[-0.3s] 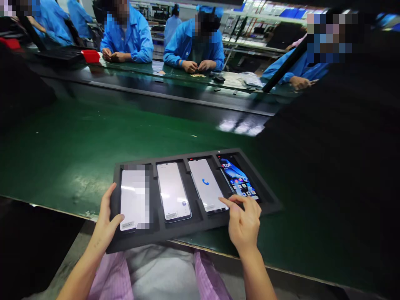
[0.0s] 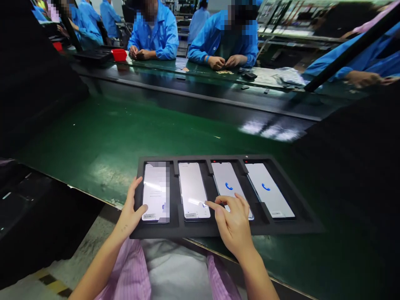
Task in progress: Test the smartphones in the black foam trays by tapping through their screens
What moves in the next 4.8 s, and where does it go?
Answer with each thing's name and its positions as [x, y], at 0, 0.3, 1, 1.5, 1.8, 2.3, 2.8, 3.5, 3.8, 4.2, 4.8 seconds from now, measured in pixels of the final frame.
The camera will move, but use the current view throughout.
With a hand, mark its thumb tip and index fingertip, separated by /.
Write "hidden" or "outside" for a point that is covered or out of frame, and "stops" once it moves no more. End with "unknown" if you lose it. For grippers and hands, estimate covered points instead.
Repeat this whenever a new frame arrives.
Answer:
left hand: [145, 203]/[141, 178] [154, 208]/[164, 206] [151, 204]/[164, 198] [147, 194]/[146, 181] [145, 204]/[144, 183] [144, 207]/[144, 182] [146, 204]/[139, 179] [146, 199]/[138, 177] [146, 203]/[139, 177] [146, 203]/[139, 177] [152, 205]/[153, 185]
right hand: [219, 208]/[203, 202] [224, 208]/[209, 202] [260, 212]/[243, 205] [299, 215]/[287, 207] [246, 214]/[236, 203] [178, 221]/[169, 213] [167, 217]/[163, 208] [165, 213]/[161, 203] [168, 213]/[162, 209] [174, 213]/[167, 204] [219, 208]/[207, 202]

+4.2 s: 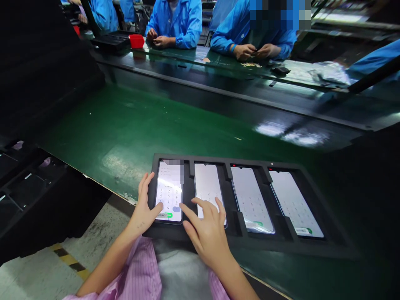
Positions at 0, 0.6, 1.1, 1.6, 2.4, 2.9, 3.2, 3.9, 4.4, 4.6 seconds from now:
left hand: [159, 202]/[153, 174] [166, 205]/[167, 184] [210, 241]/[207, 213] [211, 239]/[206, 212] [212, 236]/[209, 207] [212, 232]/[206, 211] [225, 237]/[220, 214] [276, 247]/[265, 219] [270, 238]/[259, 215] [265, 235]/[256, 212]
right hand: [190, 216]/[181, 205] [239, 218]/[224, 209] [236, 219]/[222, 214] [238, 218]/[223, 213] [236, 218]/[221, 213] [237, 216]/[221, 210] [282, 227]/[259, 213] [290, 227]/[266, 218] [293, 226]/[269, 217] [288, 226]/[265, 211]

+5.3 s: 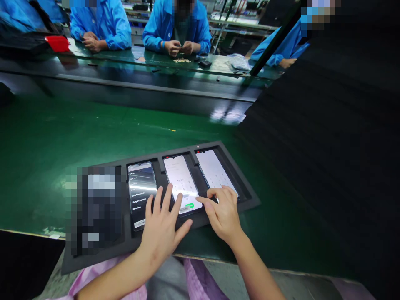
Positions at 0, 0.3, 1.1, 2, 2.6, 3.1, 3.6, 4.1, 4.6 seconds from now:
black foam tray with four smartphones: [162, 193] [162, 193] [162, 193] [163, 193] [133, 200] stops
left hand: [188, 216]/[182, 195] [188, 216]/[182, 206] [188, 216]/[183, 200] [186, 216]/[183, 203] [193, 239]/[191, 219] [196, 242]/[194, 215] [195, 239]/[190, 212] [196, 238]/[190, 207] [195, 240]/[191, 217]
right hand: [207, 200]/[196, 200] [207, 199]/[195, 198] [214, 199]/[200, 194] [232, 181]/[229, 168] [235, 224]/[229, 204] [219, 231]/[207, 215] [213, 231]/[203, 214] [225, 232]/[210, 219] [222, 228]/[208, 217]

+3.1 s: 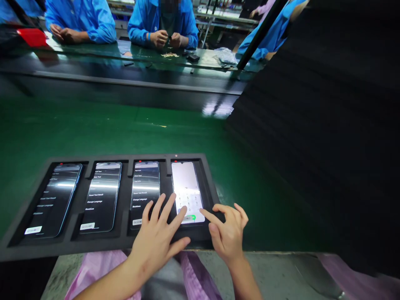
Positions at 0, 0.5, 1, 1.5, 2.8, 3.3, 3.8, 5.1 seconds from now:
right hand: [211, 222]/[199, 208] [205, 223]/[195, 207] [217, 222]/[202, 211] [214, 219]/[200, 209] [214, 221]/[200, 211] [212, 217]/[199, 210] [205, 214]/[195, 207] [210, 214]/[199, 211]

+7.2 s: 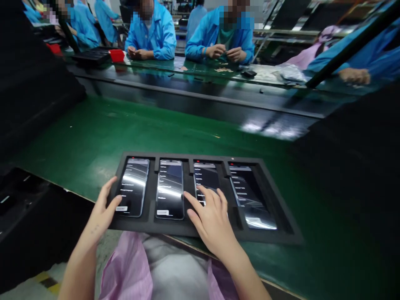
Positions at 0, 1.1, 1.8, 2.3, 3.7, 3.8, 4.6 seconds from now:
left hand: [119, 191]/[115, 177] [123, 203]/[118, 181] [123, 192]/[118, 174] [125, 178]/[131, 171] [123, 177]/[124, 168] [124, 177]/[125, 168] [125, 179]/[130, 170]
right hand: [191, 207]/[185, 194] [193, 212]/[185, 204] [193, 211]/[186, 204] [194, 190]/[189, 180] [253, 176]/[242, 175] [253, 175]/[241, 174] [191, 178]/[186, 172]

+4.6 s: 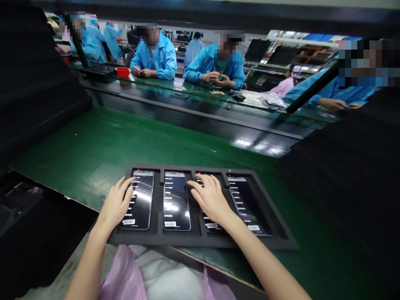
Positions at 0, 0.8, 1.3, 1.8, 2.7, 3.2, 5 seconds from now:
left hand: [131, 186]/[135, 179] [132, 187]/[133, 178] [130, 198]/[125, 182] [132, 208]/[122, 183] [128, 214]/[129, 197] [135, 208]/[139, 197] [129, 208]/[125, 189]
right hand: [193, 188]/[188, 183] [255, 191]/[243, 188] [275, 215]/[256, 207] [270, 236]/[250, 227] [186, 221]/[177, 215] [187, 197]/[181, 194] [277, 208]/[258, 201]

